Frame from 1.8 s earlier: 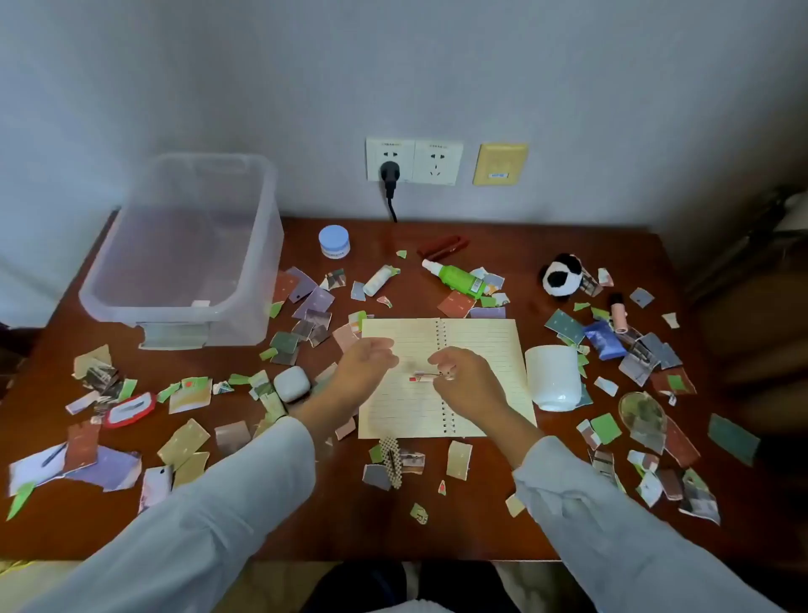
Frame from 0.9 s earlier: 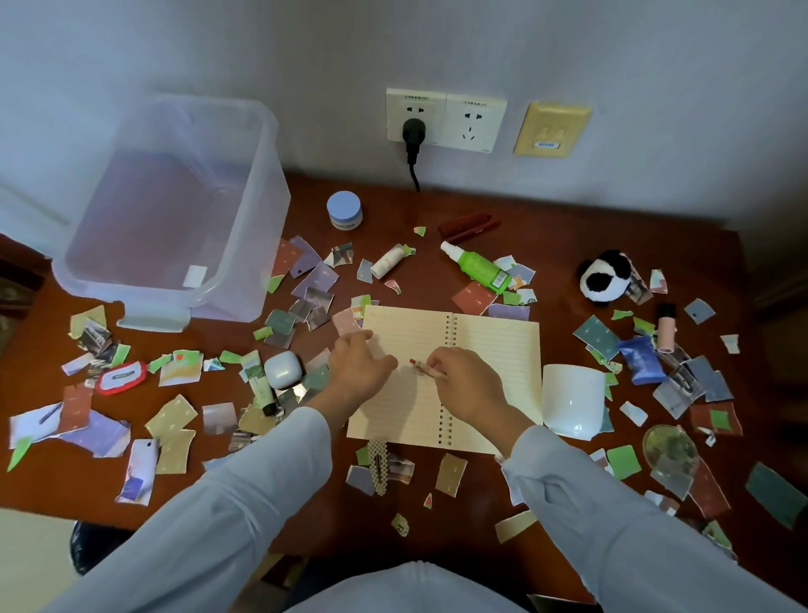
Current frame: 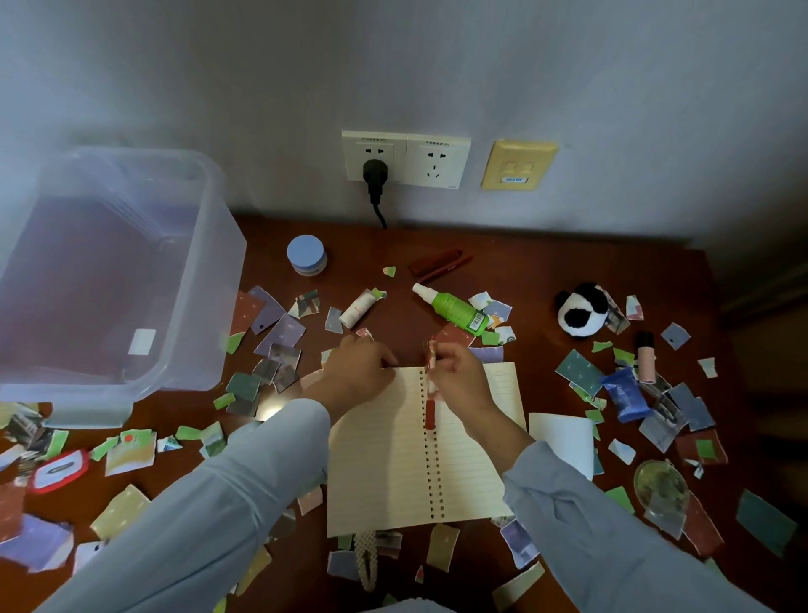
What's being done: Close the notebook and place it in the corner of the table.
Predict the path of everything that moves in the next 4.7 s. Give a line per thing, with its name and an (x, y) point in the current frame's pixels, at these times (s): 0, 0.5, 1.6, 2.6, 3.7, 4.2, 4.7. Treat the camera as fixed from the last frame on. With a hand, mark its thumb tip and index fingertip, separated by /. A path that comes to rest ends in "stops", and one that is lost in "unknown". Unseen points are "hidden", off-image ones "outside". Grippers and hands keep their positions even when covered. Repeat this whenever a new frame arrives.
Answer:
red and white clip pen: (431, 386) (418, 374) (418, 403) (421, 364) (266, 290) outside outside
spiral notebook: (428, 445) (429, 457) (427, 453) (472, 450) (338, 402) (72, 375) outside
left hand: (389, 367)/(398, 368) (397, 375)/(397, 376) (402, 362)/(397, 371) (425, 369)/(433, 395) (267, 305)/(286, 316) outside/(9, 300) outside
right hand: (431, 371)/(428, 349) (417, 364)/(417, 321) (414, 385)/(411, 349) (470, 406)/(458, 389) (368, 355)/(376, 334) (113, 330)/(151, 251) outside

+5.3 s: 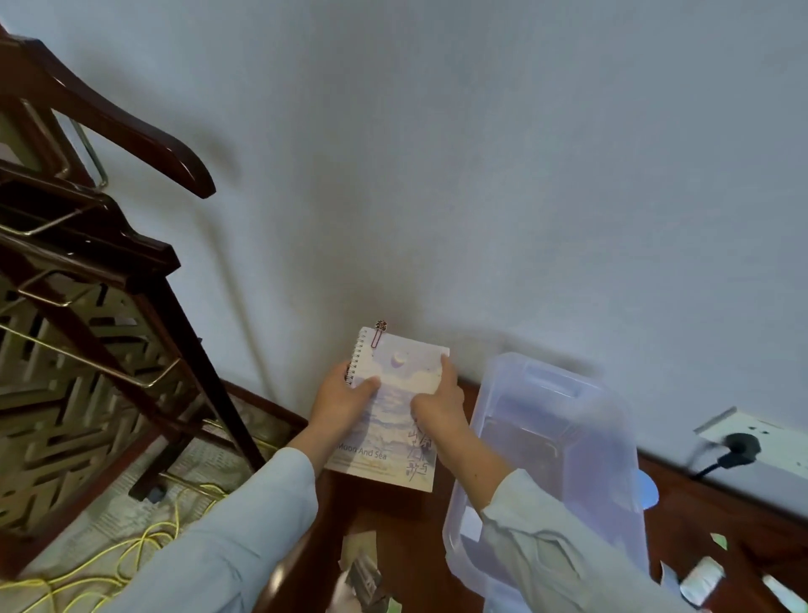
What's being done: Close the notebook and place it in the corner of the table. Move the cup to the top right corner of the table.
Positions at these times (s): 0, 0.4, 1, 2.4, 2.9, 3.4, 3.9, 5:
red and white clip pen: (377, 335) (398, 350) (406, 348) hidden hidden hidden hidden hidden
spiral notebook: (393, 408) (407, 418) (414, 417) (398, 395) stops
left hand: (376, 376)/(374, 372) (389, 394)/(392, 378) (396, 395)/(386, 382) (511, 497)/(515, 474) outside outside outside outside
right hand: (414, 390)/(433, 355) (422, 385)/(428, 385) (416, 376)/(427, 388) (593, 529)/(585, 495) outside outside outside outside

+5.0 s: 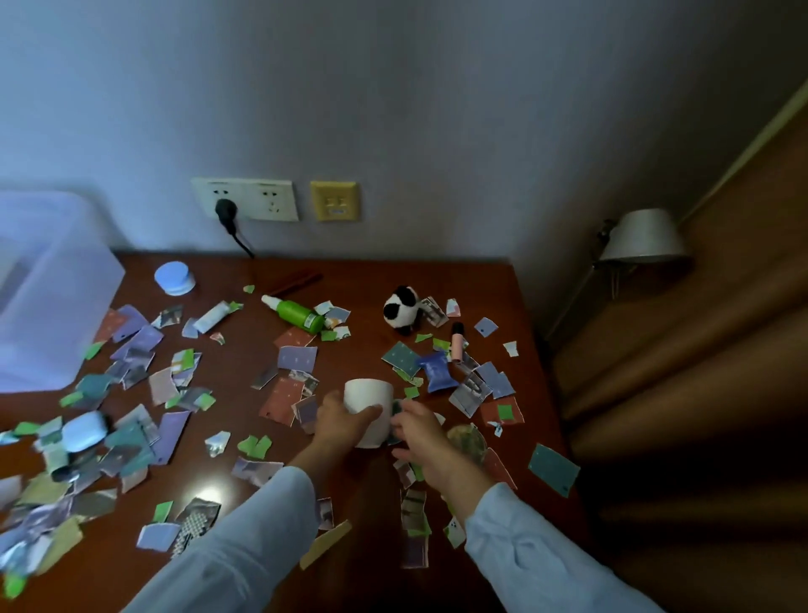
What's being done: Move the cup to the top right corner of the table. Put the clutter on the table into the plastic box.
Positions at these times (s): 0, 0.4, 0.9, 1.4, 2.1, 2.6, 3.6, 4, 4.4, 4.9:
white mug: (369, 412) (371, 404) (433, 316) (483, 268) (496, 260) stops
round clear case with yellow contents: (467, 441) (467, 441) (467, 441) (467, 441) (467, 441) (467, 441) (467, 441) (466, 443) (454, 428) hidden
left hand: (381, 410)/(346, 398) (391, 382)/(354, 400) (444, 305)/(427, 312) (493, 272)/(478, 255) (509, 266)/(489, 245) (489, 279)/(467, 249) (457, 444)/(464, 426) (451, 439)/(461, 434) (450, 409)/(461, 424) (419, 349)/(426, 366)
right hand: (396, 421)/(393, 401) (406, 406)/(403, 397) (465, 310)/(454, 316) (514, 267)/(508, 253) (519, 265)/(519, 256) (519, 287)/(528, 279) (496, 438)/(488, 421) (488, 448)/(483, 427) (462, 431)/(458, 416) (448, 356)/(443, 347)

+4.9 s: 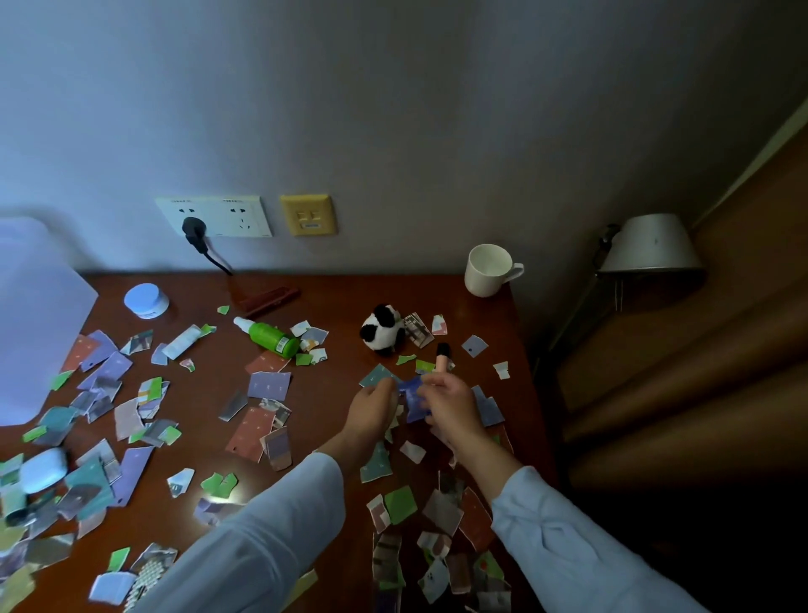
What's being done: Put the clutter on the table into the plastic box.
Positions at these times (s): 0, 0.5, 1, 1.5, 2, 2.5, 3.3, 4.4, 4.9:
blue packet: (413, 398) (401, 400) (352, 405) (92, 418) outside outside outside (41, 305) (45, 306)
left hand: (392, 380)/(399, 399) (376, 375)/(386, 400) (311, 378)/(309, 406) (35, 376)/(29, 407) outside outside outside outside outside
right hand: (425, 386)/(421, 375) (400, 412)/(399, 381) (345, 391)/(338, 385) (77, 400)/(70, 400) outside outside outside (32, 297)/(49, 300) outside

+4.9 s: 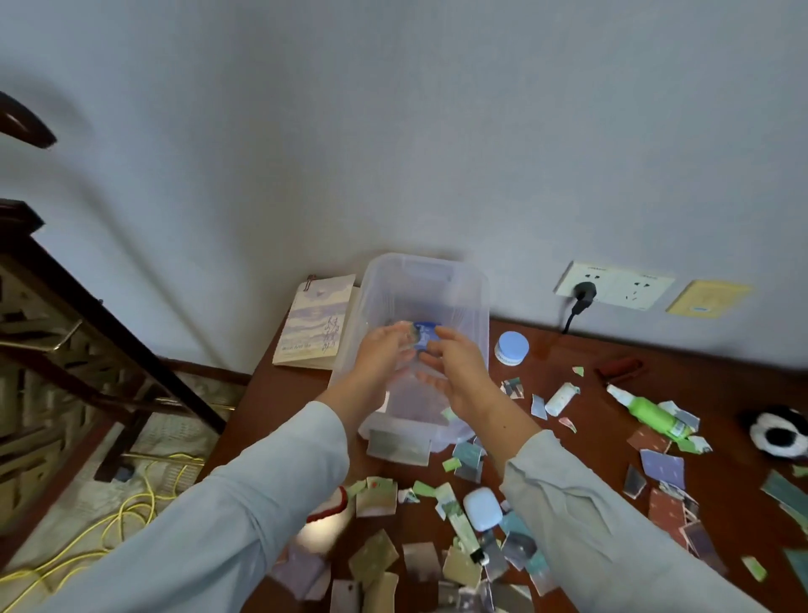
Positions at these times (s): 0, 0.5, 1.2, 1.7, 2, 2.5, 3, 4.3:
red and white oval case: (328, 506) (328, 506) (328, 506) (325, 500) (325, 502) (342, 479) (422, 501) (401, 341)
white earbud case: (482, 508) (482, 508) (482, 508) (482, 508) (482, 508) (482, 508) (471, 503) (432, 345)
left hand: (407, 334)/(414, 328) (393, 416)/(408, 402) (325, 520)/(325, 507) (320, 515)/(331, 487) (316, 532)/(326, 488) (346, 480)/(346, 471) (428, 504)/(428, 495) (400, 348)/(410, 343)
right hand: (434, 343)/(428, 330) (467, 425)/(452, 405) (375, 534)/(353, 519) (356, 520)/(338, 498) (343, 511)/(329, 499) (372, 496)/(366, 485) (461, 513)/(464, 472) (438, 350)/(431, 324)

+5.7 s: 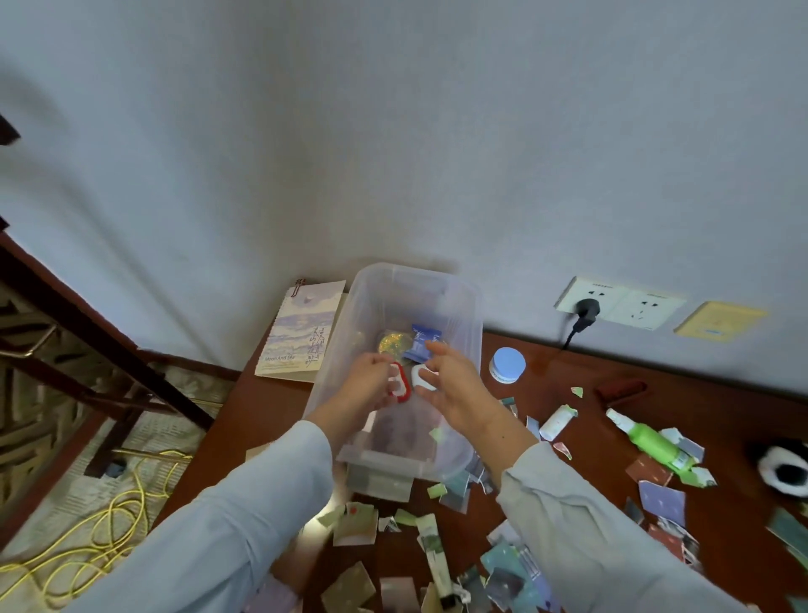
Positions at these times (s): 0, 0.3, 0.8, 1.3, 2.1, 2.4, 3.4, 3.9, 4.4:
pale green tube with black cap: (437, 566) (437, 566) (437, 566) (437, 566) (499, 548) (512, 484) (486, 353) (505, 344) (467, 349)
small jar with blue lid: (506, 365) (506, 365) (506, 365) (506, 365) (506, 365) (506, 365) (505, 364) (530, 354) (505, 357)
left hand: (393, 370)/(397, 361) (390, 397)/(404, 384) (419, 511)/(432, 504) (418, 558)/(423, 554) (500, 534)/(514, 537) (514, 474)/(523, 474) (492, 351)/(482, 352) (514, 343)/(506, 340) (476, 357)/(481, 345)
right hand: (430, 368)/(423, 344) (469, 403)/(459, 384) (480, 512)/(468, 496) (459, 561)/(446, 534) (527, 536)/(511, 511) (579, 504)/(561, 480) (524, 366)/(524, 350) (538, 355)/(540, 337) (513, 358)/(519, 337)

